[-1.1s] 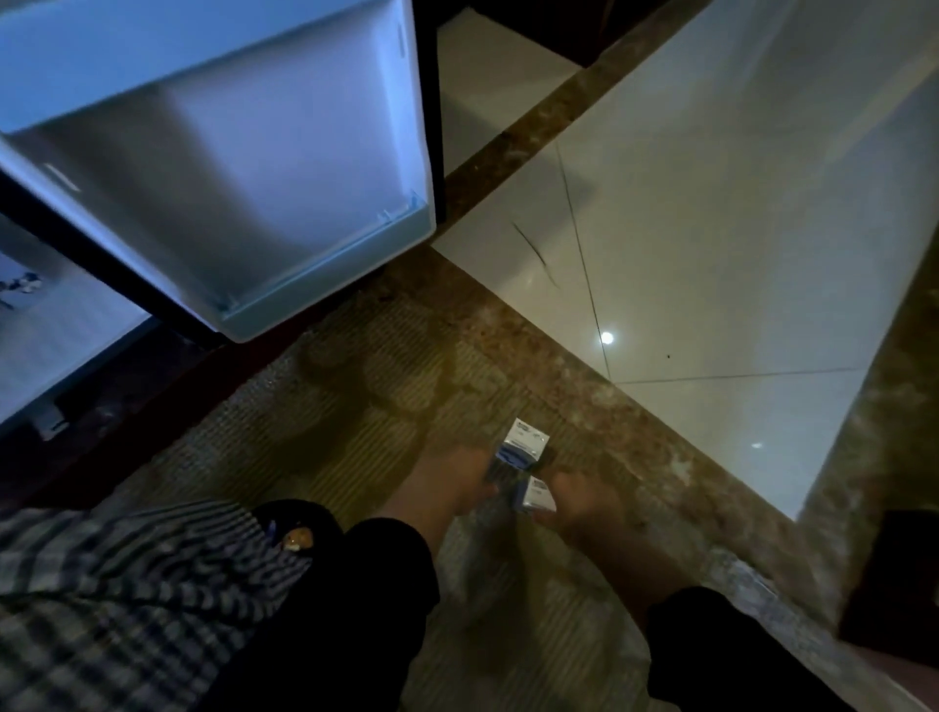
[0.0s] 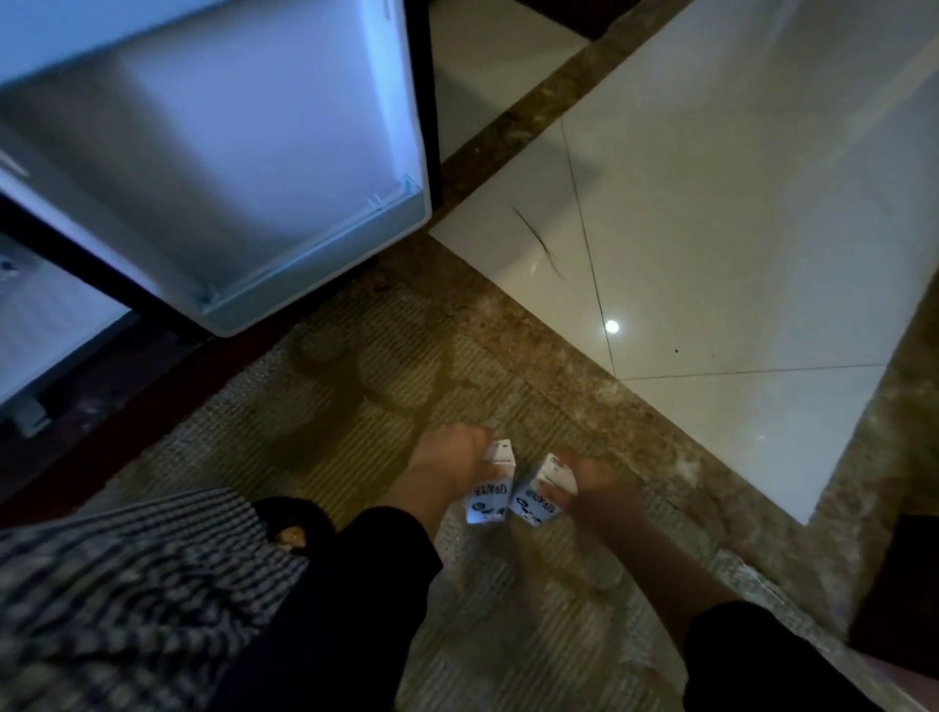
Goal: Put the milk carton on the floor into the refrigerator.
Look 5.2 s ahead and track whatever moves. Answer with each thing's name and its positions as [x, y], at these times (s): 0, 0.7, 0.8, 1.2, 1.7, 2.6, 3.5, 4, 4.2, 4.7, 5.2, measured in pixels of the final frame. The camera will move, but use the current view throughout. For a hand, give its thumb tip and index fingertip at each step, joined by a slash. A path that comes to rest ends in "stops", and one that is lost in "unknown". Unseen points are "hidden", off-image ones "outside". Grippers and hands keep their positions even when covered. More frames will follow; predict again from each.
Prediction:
blue and white milk carton: [490, 484] [277, 453] [196, 442] outside outside outside outside outside outside stops
blue and white milk carton: [543, 490] [396, 386] [333, 359] outside outside outside outside outside outside outside outside
left hand: [501, 465]/[485, 437] [302, 387]/[272, 377] [222, 365]/[194, 347] outside outside outside outside outside outside outside outside
right hand: [542, 480]/[557, 451] [366, 361]/[381, 319] [294, 328]/[317, 282] outside outside outside outside outside outside outside outside

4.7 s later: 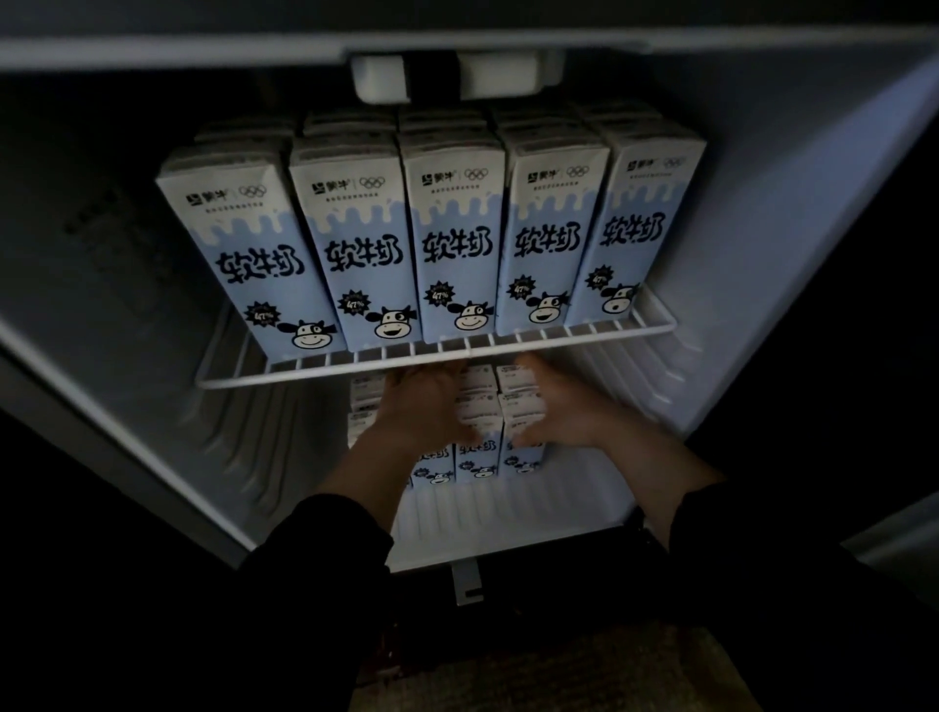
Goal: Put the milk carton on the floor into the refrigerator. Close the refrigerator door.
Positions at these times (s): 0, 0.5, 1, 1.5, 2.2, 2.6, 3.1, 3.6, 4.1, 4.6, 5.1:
mini refrigerator door: [907, 536] [907, 536] [907, 536] [907, 536] [907, 536] [907, 536] outside outside outside outside outside
left hand: [480, 434]/[468, 346] [489, 431]/[456, 336] [493, 434]/[458, 339] [508, 493]/[488, 432] unknown
right hand: [514, 446]/[507, 360] [520, 453]/[506, 407] [521, 443]/[515, 426] [559, 450]/[567, 438] unknown

